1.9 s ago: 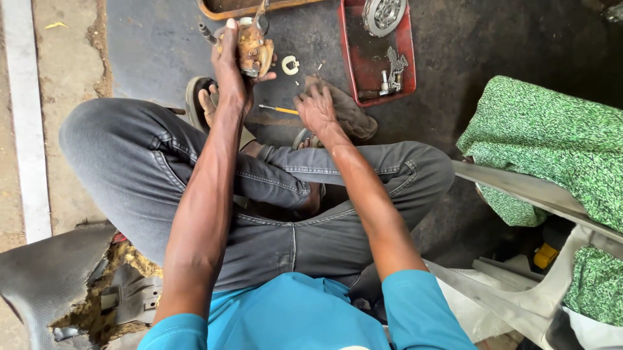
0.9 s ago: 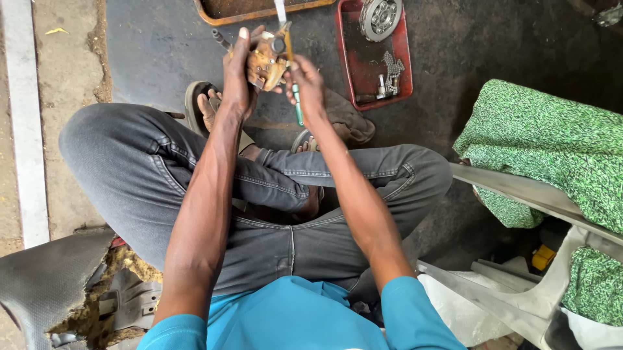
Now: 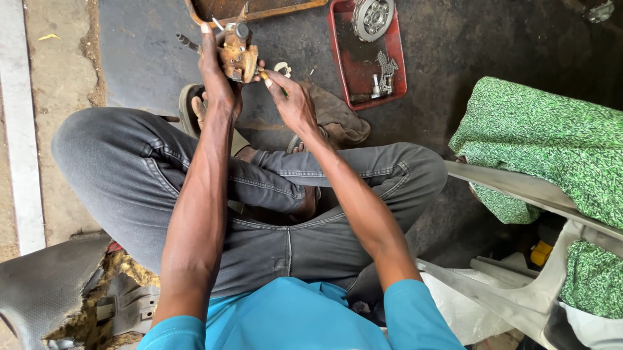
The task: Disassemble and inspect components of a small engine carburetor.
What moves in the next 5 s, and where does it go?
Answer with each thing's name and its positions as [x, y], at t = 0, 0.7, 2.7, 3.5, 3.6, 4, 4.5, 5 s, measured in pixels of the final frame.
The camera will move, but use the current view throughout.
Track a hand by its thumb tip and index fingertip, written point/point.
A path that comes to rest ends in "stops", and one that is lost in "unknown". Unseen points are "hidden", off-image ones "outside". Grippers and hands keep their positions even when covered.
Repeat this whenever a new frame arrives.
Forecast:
rusty carburetor body: [237, 54] [246, 57] [290, 98] [278, 92] [278, 92] [257, 70] [236, 58] [239, 54]
green and yellow screwdriver: [264, 76] [267, 75] [302, 47] [277, 55] [277, 55] [317, 62] [287, 91] [289, 96]
left hand: [200, 34]/[241, 33] [211, 31]/[245, 29] [308, 92]/[305, 78] [294, 87]/[284, 71] [294, 88]/[280, 73] [255, 52]/[254, 65] [216, 26]/[230, 49] [219, 27]/[230, 50]
right hand: [268, 81]/[266, 71] [271, 83]/[273, 75] [294, 30]/[304, 10] [269, 37]/[284, 21] [270, 37]/[284, 25] [335, 40]/[343, 42] [289, 74]/[297, 69] [293, 84]/[304, 81]

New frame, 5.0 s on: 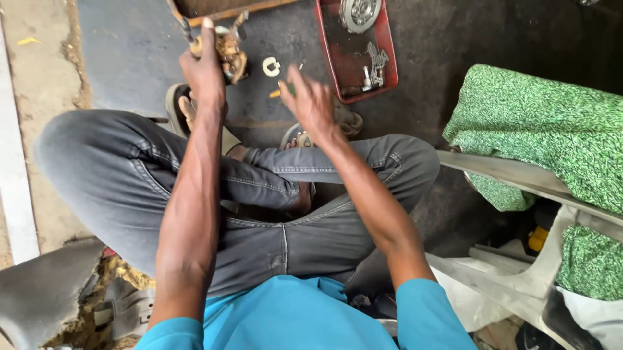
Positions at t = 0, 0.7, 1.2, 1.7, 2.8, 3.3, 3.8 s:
rusty carburetor body: [228, 52] [231, 41] [231, 44] [232, 60] [235, 50] [242, 51] [247, 52]
green and yellow screwdriver: [280, 92] [278, 99] [277, 95] [275, 102] [324, 88] [313, 88] [309, 87]
left hand: [206, 26]/[219, 49] [226, 32]/[224, 45] [224, 40]/[215, 46] [216, 35]/[219, 53] [227, 34]/[218, 29] [235, 33]/[234, 37] [241, 34]/[241, 43]
right hand: [283, 80]/[294, 77] [283, 89]/[288, 74] [281, 84]/[287, 74] [278, 91]/[285, 89] [342, 112]/[342, 90] [332, 111]/[333, 90] [328, 109]/[328, 89]

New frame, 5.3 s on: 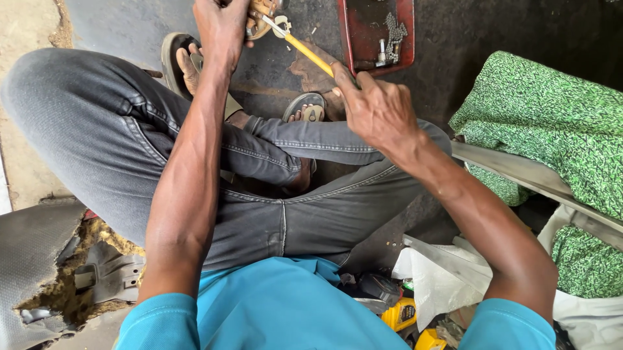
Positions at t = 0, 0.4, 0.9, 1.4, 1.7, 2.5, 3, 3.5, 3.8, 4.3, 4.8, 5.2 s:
rusty carburetor body: [258, 14] [257, 15] [252, 14] [253, 12] [251, 12] [252, 10] [253, 4] [249, 7] [254, 2] outside outside outside
green and yellow screwdriver: [319, 63] [319, 66] [319, 56] [313, 71] [310, 61] [312, 55] [313, 61] [311, 55] [311, 64] [307, 54] [306, 58] [308, 61]
left hand: outside outside outside/[238, 3] outside/[229, 5] outside/[232, 5] outside/[238, 3] outside outside outside outside outside outside
right hand: [343, 89]/[339, 62] [339, 83]/[330, 72] [350, 76]/[339, 58] [335, 97]/[339, 71] [339, 87]/[331, 70] [339, 84]/[331, 64] [337, 83]/[332, 61] [340, 82]/[329, 63] [333, 88]/[327, 69] [332, 81]/[326, 60] [327, 74]/[316, 62] [330, 87]/[320, 66]

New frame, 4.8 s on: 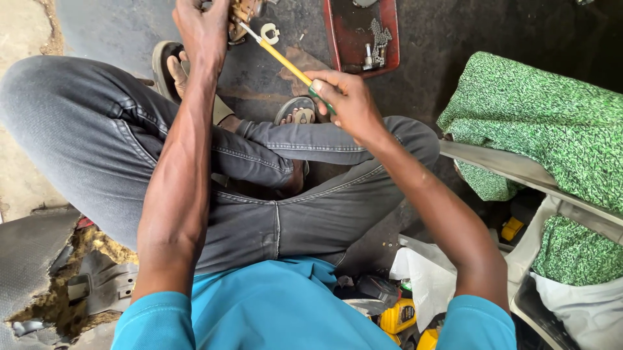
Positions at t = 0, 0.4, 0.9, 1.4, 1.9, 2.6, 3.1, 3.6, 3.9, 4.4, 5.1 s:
rusty carburetor body: [242, 13] [243, 12] [239, 13] [217, 14] [221, 18] outside outside outside outside outside [223, 18]
green and yellow screwdriver: [295, 71] [297, 74] [296, 74] [299, 69] [295, 68] [287, 55] [289, 39] [295, 42] [300, 42] [293, 31] [292, 53]
left hand: outside/[214, 4] outside/[222, 10] outside/[225, 11] outside outside outside outside outside outside outside outside/[202, 14]
right hand: [315, 85]/[304, 74] [319, 97]/[309, 77] [319, 104]/[312, 81] [313, 94]/[313, 66] [314, 85]/[310, 60] [307, 77]/[304, 61] [315, 65]/[311, 38] [312, 66]/[302, 44] [321, 55]/[304, 42] [324, 54]/[310, 32] [319, 68]/[311, 58]

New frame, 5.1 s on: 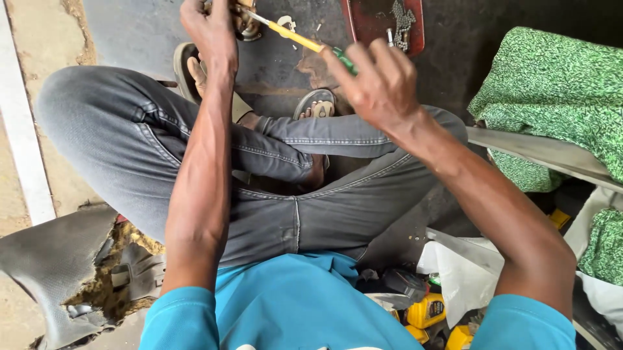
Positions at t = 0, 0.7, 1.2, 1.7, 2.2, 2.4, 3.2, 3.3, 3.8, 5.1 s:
rusty carburetor body: [240, 12] [249, 18] [273, 15] [250, 7] outside outside [237, 6] [239, 7] [238, 2] [242, 7]
green and yellow screwdriver: [310, 44] [322, 48] [334, 66] [309, 49] [311, 50] [318, 61] [298, 68] [304, 66] [303, 68] [313, 61]
left hand: outside/[220, 9] outside/[230, 13] [259, 13]/[257, 12] outside outside outside outside outside outside/[223, 3] outside
right hand: [339, 57]/[330, 48] [344, 67]/[356, 48] [348, 86]/[354, 63] [338, 72]/[340, 44] [341, 82]/[339, 54] [345, 78]/[346, 58] [326, 97]/[316, 81] [325, 97]/[319, 71] [329, 96]/[316, 77] [340, 74]/[330, 70]

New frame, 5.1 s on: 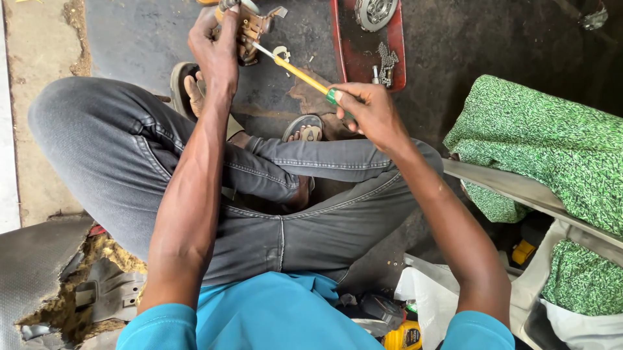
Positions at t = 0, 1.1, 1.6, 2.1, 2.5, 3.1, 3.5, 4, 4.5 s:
left hand: [231, 9]/[234, 18] [233, 15]/[237, 31] [231, 20]/[233, 36] [229, 24]/[229, 37] [224, 23]/[227, 34] [227, 24]/[228, 35] [227, 22]/[228, 32] stops
right hand: [337, 96]/[327, 91] [340, 97]/[333, 88] [332, 108]/[337, 90] [335, 102]/[340, 93] [337, 96]/[343, 89] [333, 97]/[342, 90] [330, 97]/[339, 80] stops

